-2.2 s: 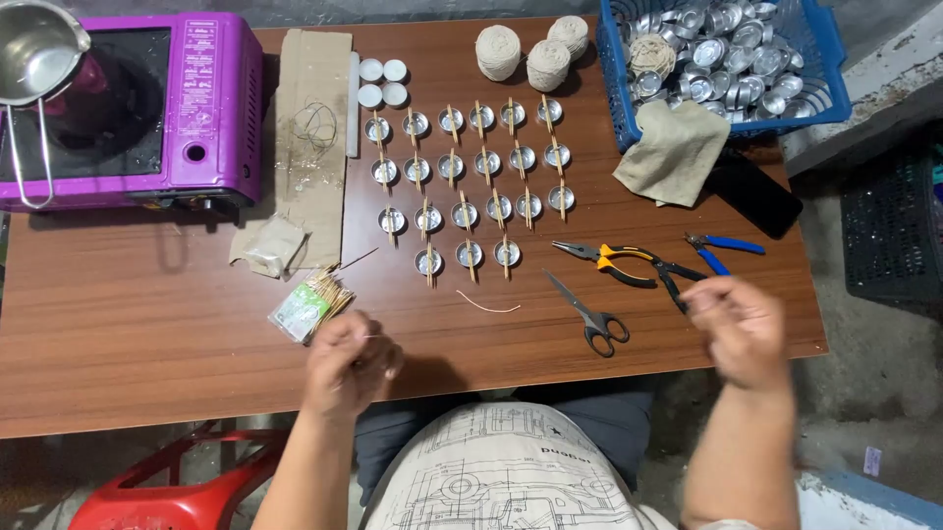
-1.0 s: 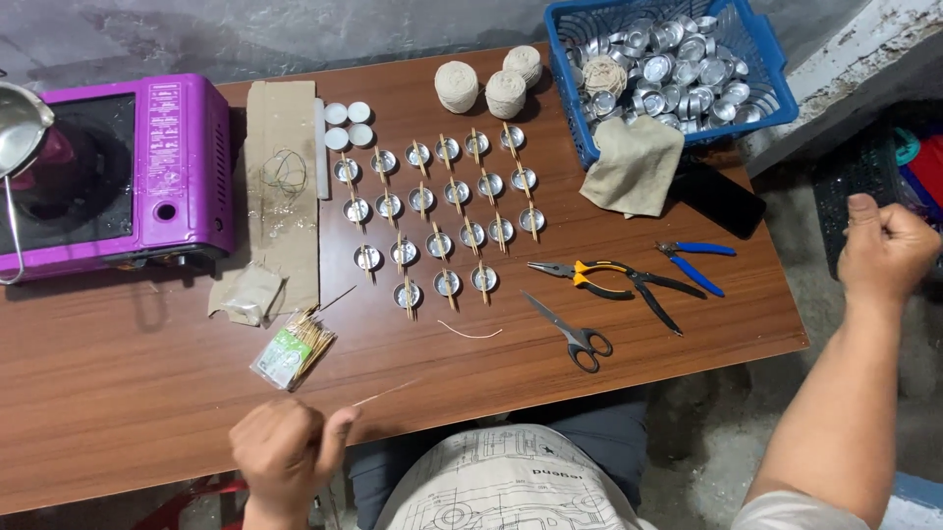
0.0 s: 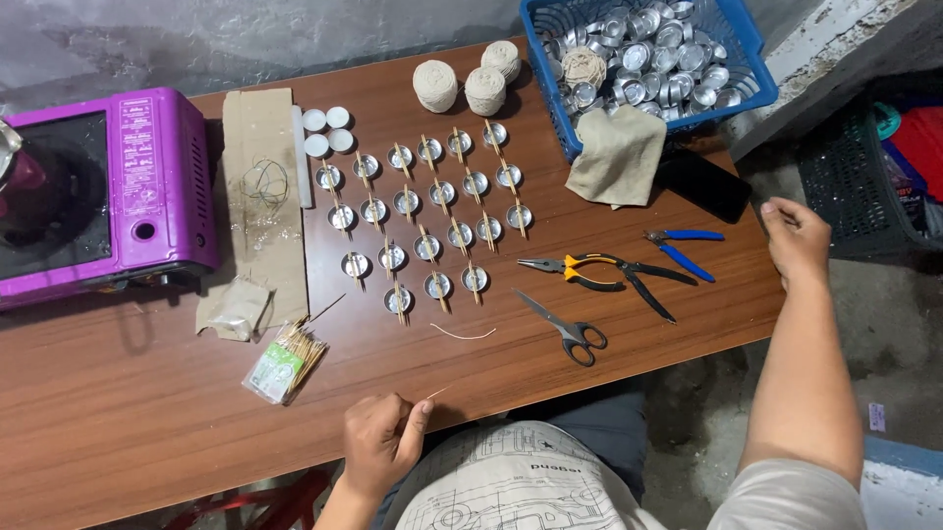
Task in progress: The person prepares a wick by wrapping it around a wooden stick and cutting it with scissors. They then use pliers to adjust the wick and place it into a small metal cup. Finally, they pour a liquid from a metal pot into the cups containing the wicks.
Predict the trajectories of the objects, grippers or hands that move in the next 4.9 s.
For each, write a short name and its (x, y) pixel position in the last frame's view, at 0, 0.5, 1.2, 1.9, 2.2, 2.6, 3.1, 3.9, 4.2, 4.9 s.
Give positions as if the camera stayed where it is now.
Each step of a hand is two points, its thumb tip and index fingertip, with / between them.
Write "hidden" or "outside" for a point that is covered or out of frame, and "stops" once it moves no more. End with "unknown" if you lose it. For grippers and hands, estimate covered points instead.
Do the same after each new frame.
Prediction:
pair of wooden toothpicks: hidden hidden hidden hidden hidden hidden (302, 327) (462, 445) (503, 499) (436, 341)
thin copper wire: (433, 395) (466, 393) hidden hidden hidden hidden hidden hidden hidden (480, 318)
left hand: (426, 403)/(400, 434) (455, 399)/(426, 430) (470, 380)/(459, 397) (298, 326)/(295, 329) (295, 334)/(289, 336) (293, 313)/(292, 308) (291, 300)/(284, 297) (455, 419)/(453, 395) (500, 513)/(518, 460) (440, 349)/(440, 342)
right hand: (766, 204)/(769, 199) (717, 245)/(724, 244) (500, 353)/(502, 353) (497, 356)/(499, 354) (495, 356)/(498, 355) (494, 354)/(498, 354) (496, 352)/(498, 353) (498, 348)/(500, 347) (496, 350)/(499, 349) (503, 329)/(506, 332)

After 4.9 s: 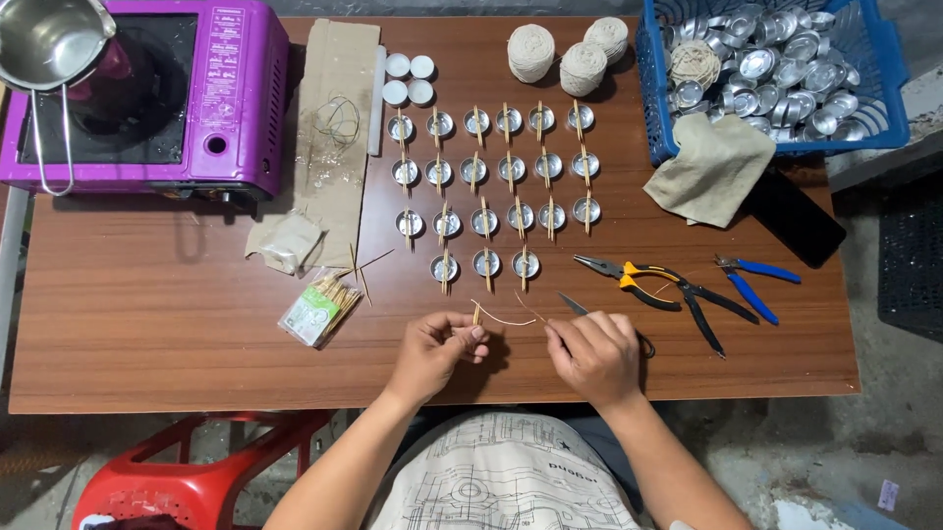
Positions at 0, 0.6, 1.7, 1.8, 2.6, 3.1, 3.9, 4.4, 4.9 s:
length of white wick string: (502, 321) (501, 322) (536, 301) (535, 298) (523, 300) (518, 355) (484, 333) stops
right hand: (549, 325)/(551, 328) (534, 327)/(533, 321) (548, 304)/(543, 310) (550, 301)/(549, 306) (546, 330)/(535, 309) (535, 384)/(537, 376) (491, 337)/(481, 334) stops

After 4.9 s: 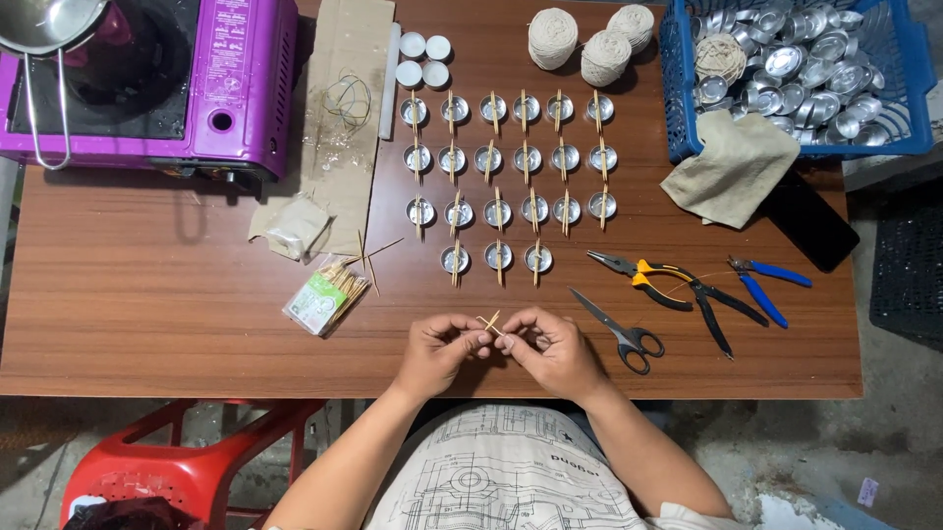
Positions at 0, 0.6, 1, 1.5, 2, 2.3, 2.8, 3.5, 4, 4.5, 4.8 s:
right hand: (503, 336)/(500, 330) (510, 326)/(495, 303) (502, 326)/(494, 326) (508, 320)/(497, 322) (507, 319)/(498, 320) (502, 318)/(493, 314) (498, 323)/(489, 313) (503, 323)/(490, 321) (525, 359)/(516, 330) (644, 373)/(639, 352) (630, 358)/(634, 340)

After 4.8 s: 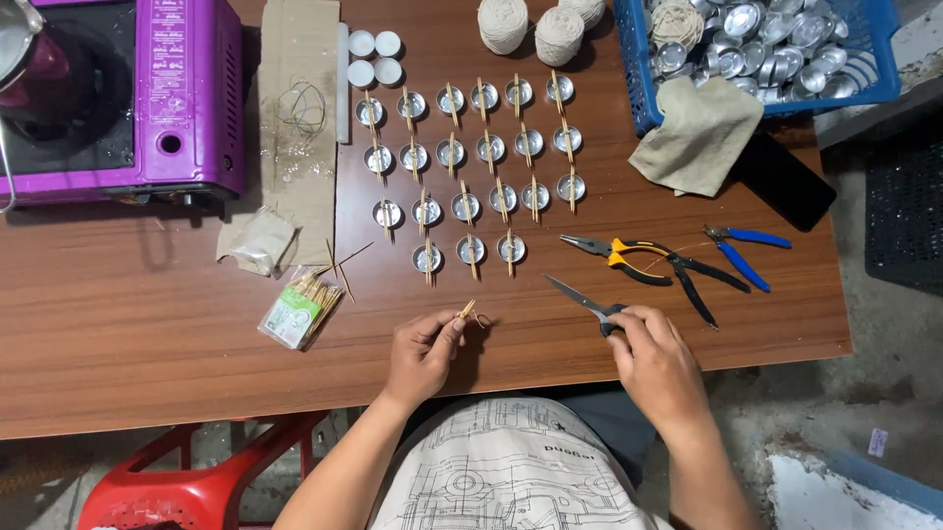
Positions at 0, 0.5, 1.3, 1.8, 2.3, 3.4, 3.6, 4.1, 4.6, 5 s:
black-handled scissors: (598, 311) (601, 320) (563, 357) (563, 359) (552, 390) (512, 380) (511, 379) (512, 376) (525, 386) (552, 358)
length of white wick string: (477, 317) (479, 319) (476, 318) (477, 317) (477, 319) (480, 321) (480, 321) (486, 318) (481, 294) (481, 294)
pair of wooden toothpicks: (466, 312) (464, 312) (460, 308) (460, 308) (459, 310) (463, 316) (465, 317) (465, 315) (454, 315) (444, 311)
left hand: (463, 321)/(469, 319) (459, 321)/(468, 319) (454, 316)/(464, 315) (454, 316)/(463, 312) (454, 322)/(468, 320) (459, 325)/(468, 329) (460, 327)/(472, 327) (461, 321)/(468, 330) (451, 322)/(459, 328) (440, 323)/(449, 327)
right hand: (611, 337)/(613, 319) (620, 336)/(621, 315) (570, 386)/(552, 319) (554, 402)/(553, 307) (559, 416)/(565, 319) (525, 399)/(499, 388) (521, 395)/(498, 386) (510, 388)/(505, 380) (523, 411)/(523, 379) (580, 364)/(573, 343)

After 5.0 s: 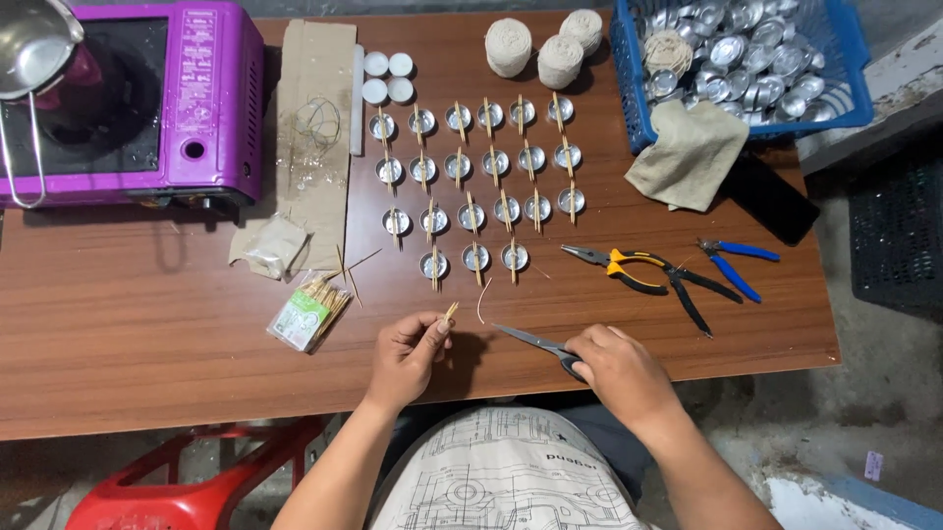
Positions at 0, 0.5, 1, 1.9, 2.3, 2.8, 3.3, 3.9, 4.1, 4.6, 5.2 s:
black-handled scissors: (554, 349) (563, 337) (552, 321) stops
pair of wooden toothpicks: (448, 314) (456, 321) (462, 323) (527, 311) (523, 303) (531, 308) (546, 336) (540, 330) (532, 325) (546, 358) (533, 334)
thin copper wire: (542, 272) (542, 272) (574, 270) (581, 315) (563, 315) (555, 319) (554, 323) (554, 327) (554, 328) hidden hidden
left hand: (443, 324)/(452, 329) (452, 330)/(459, 342) (457, 335)/(465, 339) (522, 320)/(528, 320) (517, 313)/(525, 314) (523, 315)/(528, 319) (535, 334)/(536, 347) (532, 334)/(531, 344) (522, 324)/(524, 337) (535, 358)/(529, 376) (526, 336)/(521, 355)
right hand: (578, 370)/(571, 350) (566, 346)/(569, 340) (551, 287)/(559, 273) (577, 323)/(562, 311) (557, 323)/(549, 317) (544, 331)/(543, 330) (555, 330)/(546, 334) (535, 353)/(531, 352) (539, 356)/(533, 359) (543, 330)/(536, 337) (539, 352)/(538, 355)

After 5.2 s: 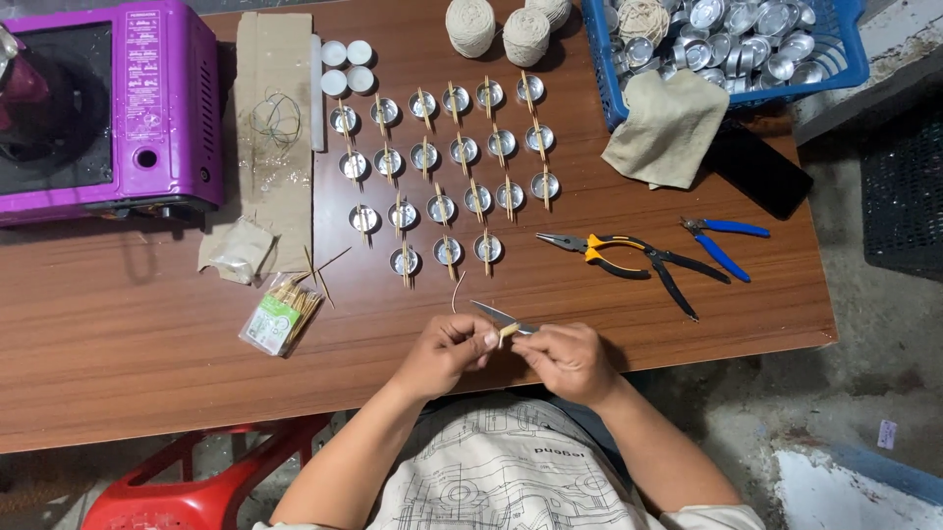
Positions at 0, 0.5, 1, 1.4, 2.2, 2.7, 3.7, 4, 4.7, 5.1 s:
pair of wooden toothpicks: (507, 331) (519, 345) (504, 319) (521, 356) (502, 306) (489, 297) (493, 300) (500, 309) (505, 288) (493, 284)
left hand: (500, 333)/(495, 353) (502, 352)/(507, 348) (497, 323)/(500, 340) (513, 353)/(508, 367) (495, 312)/(502, 316) (483, 305)/(488, 306) (483, 307)/(492, 311) (490, 316)/(495, 318) (498, 291)/(504, 293) (485, 291)/(493, 289)
right hand: (514, 349)/(513, 353) (520, 327)/(521, 330) (518, 340)/(510, 341) (517, 330)/(504, 321) (511, 316)/(507, 320) (520, 317)/(502, 316) (502, 339)/(501, 347) (519, 310)/(513, 316) (511, 314)/(504, 318) (511, 302)/(505, 306)

